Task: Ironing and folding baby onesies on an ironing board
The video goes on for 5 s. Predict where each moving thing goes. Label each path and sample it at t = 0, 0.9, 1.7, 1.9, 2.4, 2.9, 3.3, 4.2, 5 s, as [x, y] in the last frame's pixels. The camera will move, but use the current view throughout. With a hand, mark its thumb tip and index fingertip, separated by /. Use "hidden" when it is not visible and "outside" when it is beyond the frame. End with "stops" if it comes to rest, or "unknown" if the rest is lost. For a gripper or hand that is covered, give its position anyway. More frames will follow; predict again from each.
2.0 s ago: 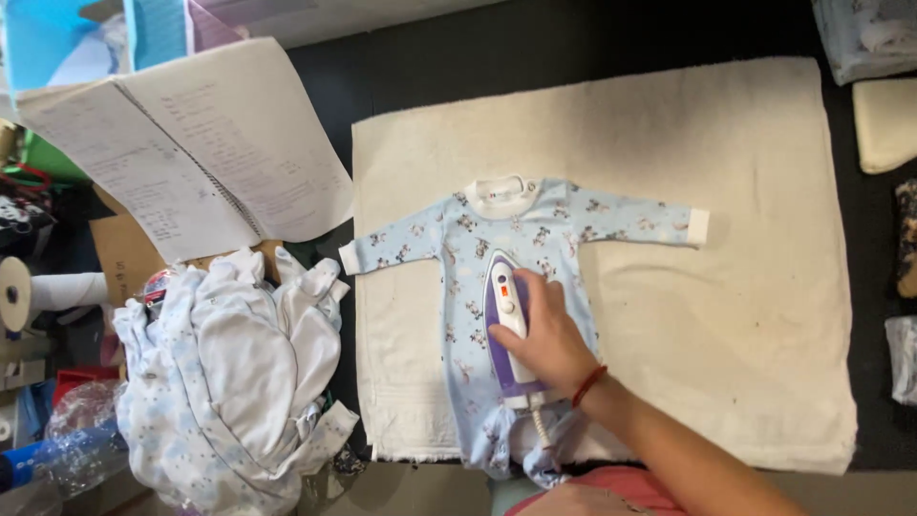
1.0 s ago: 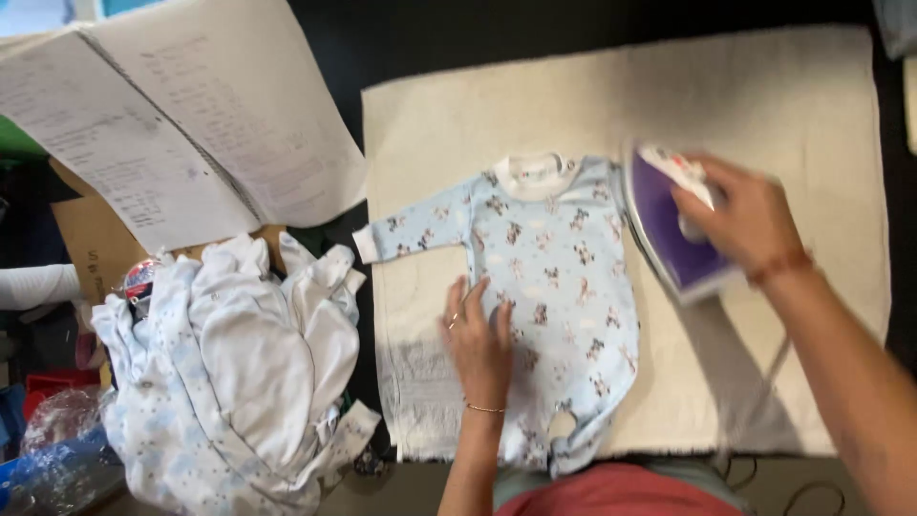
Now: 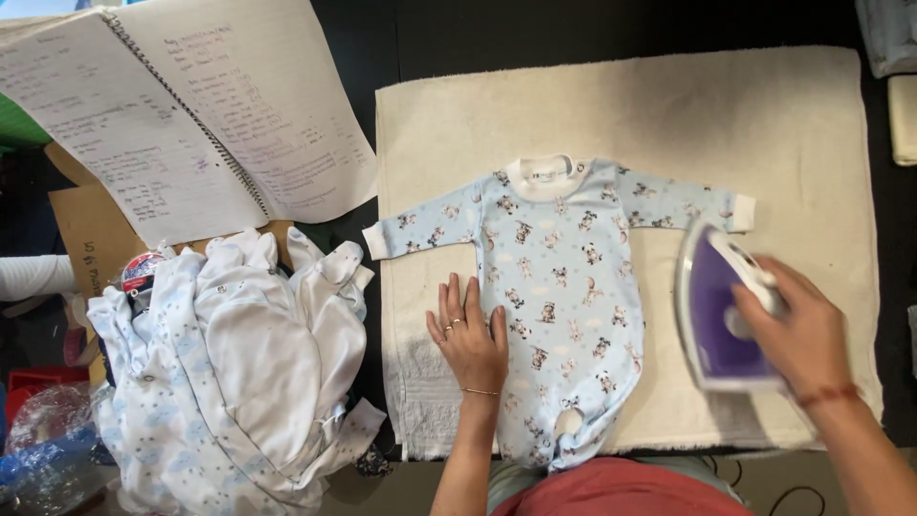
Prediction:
purple and white steam iron: [728, 305] [812, 289] [812, 289] [812, 289] [812, 289] [812, 289] [812, 289] [750, 360] [645, 323]
light blue animal-print baby onesie: [559, 294] [557, 279] [584, 260] [589, 260] [585, 255] [580, 259] [582, 250] [593, 262] [582, 253]
left hand: [498, 306]/[473, 280] [484, 233]/[491, 198] [598, 434]/[575, 433] [586, 424]/[573, 418] [624, 427]/[624, 422] [632, 451]/[621, 455] [608, 448]/[618, 459] [614, 458]/[619, 471] [611, 481]/[586, 453]
right hand: [742, 295]/[752, 262] [630, 207]/[652, 215] [634, 321]/[618, 311] [634, 312]/[620, 315] [610, 318]/[594, 306] [619, 356]/[588, 299] [626, 367]/[588, 298] [777, 351]/[737, 321] [670, 343]/[639, 373]

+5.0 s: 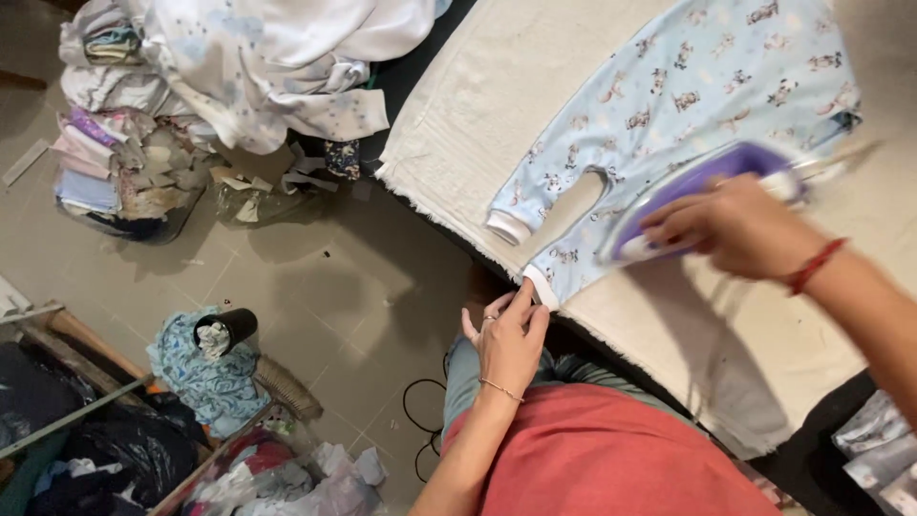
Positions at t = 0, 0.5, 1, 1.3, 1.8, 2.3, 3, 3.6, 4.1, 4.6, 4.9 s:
purple and white steam iron: [702, 198] [681, 217] [676, 215] [657, 234] [659, 227] [751, 201] [748, 222] [772, 145] [757, 190] [695, 84] [650, 68]
light blue animal-print baby onesie: [695, 103] [695, 103] [695, 103] [695, 103] [695, 103] [695, 103] [695, 103] [695, 103] [695, 103] [676, 101] [653, 126]
left hand: [543, 312]/[537, 283] [540, 316]/[532, 279] [542, 315]/[530, 282] [540, 314]/[532, 278] [538, 315]/[529, 277] [506, 289]/[512, 288] [590, 267]/[603, 260] [587, 268]/[593, 269] [487, 226]/[464, 218] [445, 205]/[433, 204] [466, 221]/[471, 206]
right hand: [699, 238]/[650, 243] [659, 257]/[616, 258] [656, 249]/[614, 258] [629, 270]/[588, 271] [635, 266]/[590, 274] [769, 232]/[740, 174] [776, 238]/[740, 197] [766, 181]/[696, 162] [743, 235]/[677, 221] [702, 112]/[632, 91] [651, 89]/[592, 84]

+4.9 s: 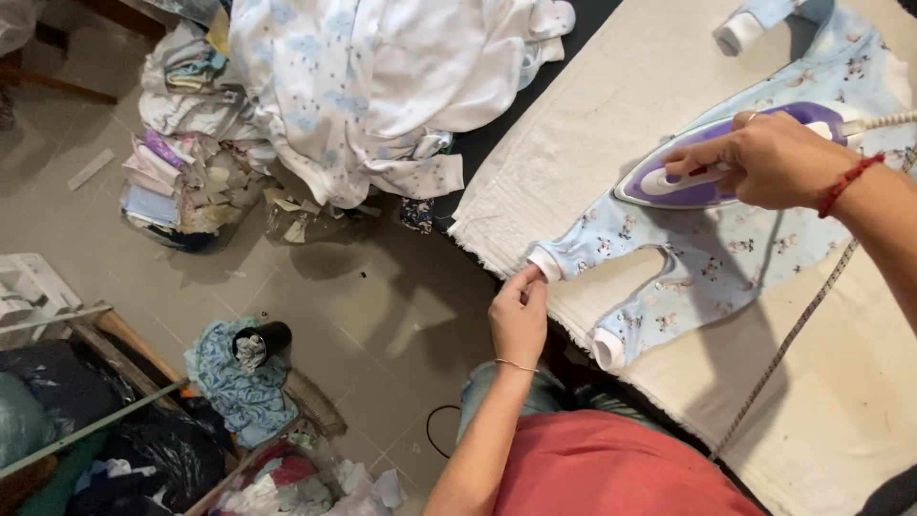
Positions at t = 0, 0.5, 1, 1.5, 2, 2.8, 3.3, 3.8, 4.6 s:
purple and white steam iron: [734, 158] [720, 161] [638, 183] [705, 174] [877, 156] [891, 404] stops
light blue animal-print baby onesie: [731, 208] [731, 209] [774, 179] [774, 179] [774, 179] [808, 195] outside outside [741, 238]
left hand: [538, 284]/[541, 269] [552, 295]/[554, 283] [552, 313]/[534, 278] [560, 319]/[544, 277] [534, 303]/[531, 299] outside/[879, 86] outside [823, 178]/[828, 153] [718, 127]/[698, 115]
right hand: [732, 176]/[670, 164] [719, 197]/[653, 184] [631, 225]/[595, 235] [672, 208]/[627, 206] [807, 198]/[784, 140] outside outside outside [867, 399]/outside

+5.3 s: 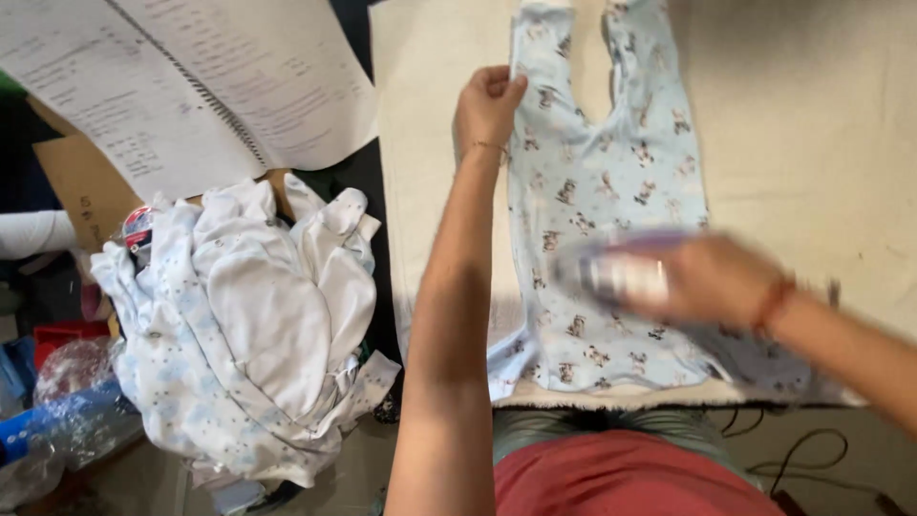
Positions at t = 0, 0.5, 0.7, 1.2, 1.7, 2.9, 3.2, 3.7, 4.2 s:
purple and white steam iron: [638, 272] [626, 233] [644, 353] [574, 272] [534, 82] [667, 228] [685, 93] [678, 280] [821, 112]
light blue animal-print baby onesie: [609, 215] [605, 225] [617, 222] [627, 224] [637, 193] [615, 195] [607, 225] stops
left hand: [523, 81]/[511, 76] [518, 378]/[499, 373] [482, 368]/[463, 378] [530, 67]/[505, 67] outside outside outside outside [657, 359]/[671, 370]
right hand: [602, 293]/[573, 256] [625, 254]/[605, 205] [640, 404]/[601, 363] [577, 285]/[597, 230] [525, 66]/[546, 26] [672, 252]/[696, 211] [702, 78]/[720, 30] [680, 307]/[693, 259] [818, 117]/[867, 32]

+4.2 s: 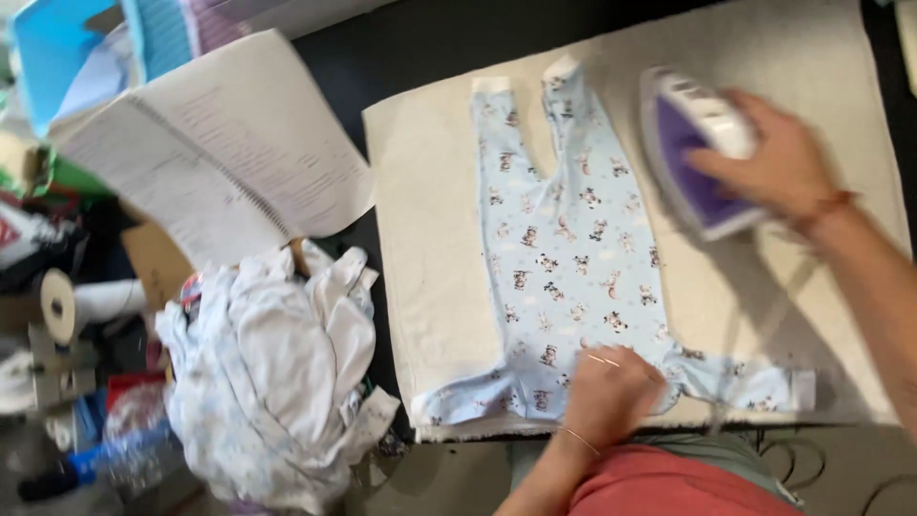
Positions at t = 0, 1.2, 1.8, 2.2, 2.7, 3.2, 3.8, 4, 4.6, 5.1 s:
purple and white steam iron: [702, 153] [838, 181] stops
light blue animal-print baby onesie: [573, 265] [567, 263] [564, 258] [554, 266] [542, 268] [543, 273] [539, 273] [541, 272] [540, 282] [540, 282]
left hand: [617, 379]/[630, 388] [625, 383]/[599, 360] [599, 401]/[544, 384] [593, 408]/[548, 397] [597, 392]/[541, 387] [579, 383]/[522, 368] [629, 372]/[614, 336] [625, 392]/[607, 361] [688, 415]/[629, 354] [488, 438]/[465, 431]

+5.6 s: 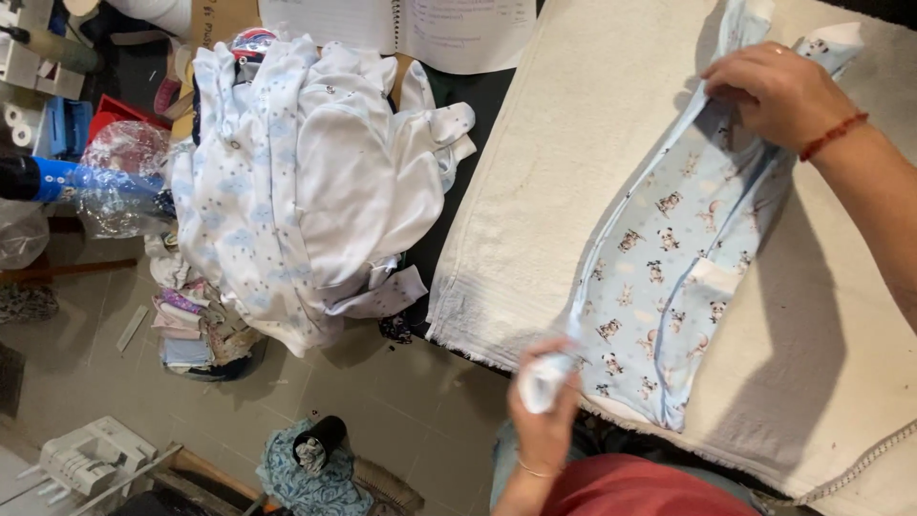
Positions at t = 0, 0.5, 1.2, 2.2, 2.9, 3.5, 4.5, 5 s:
light blue animal-print baby onesie: [673, 251] [693, 246] [711, 229] [705, 236] [704, 235] [710, 278] [733, 220] [688, 237]
left hand: [577, 371]/[564, 351] [640, 361]/[630, 353] [637, 329]/[640, 296] [760, 49]/[722, 22] [774, 8]/outside [687, 244]/[682, 208] [829, 40]/[807, 44] [842, 11]/[852, 24]
right hand: [730, 91]/[713, 90] [722, 167]/[701, 155] [669, 274]/[687, 243] [831, 88]/[830, 87] [833, 28]/[861, 22] [732, 263]/[776, 268] [881, 131]/[888, 122] [752, 175]/[782, 132]

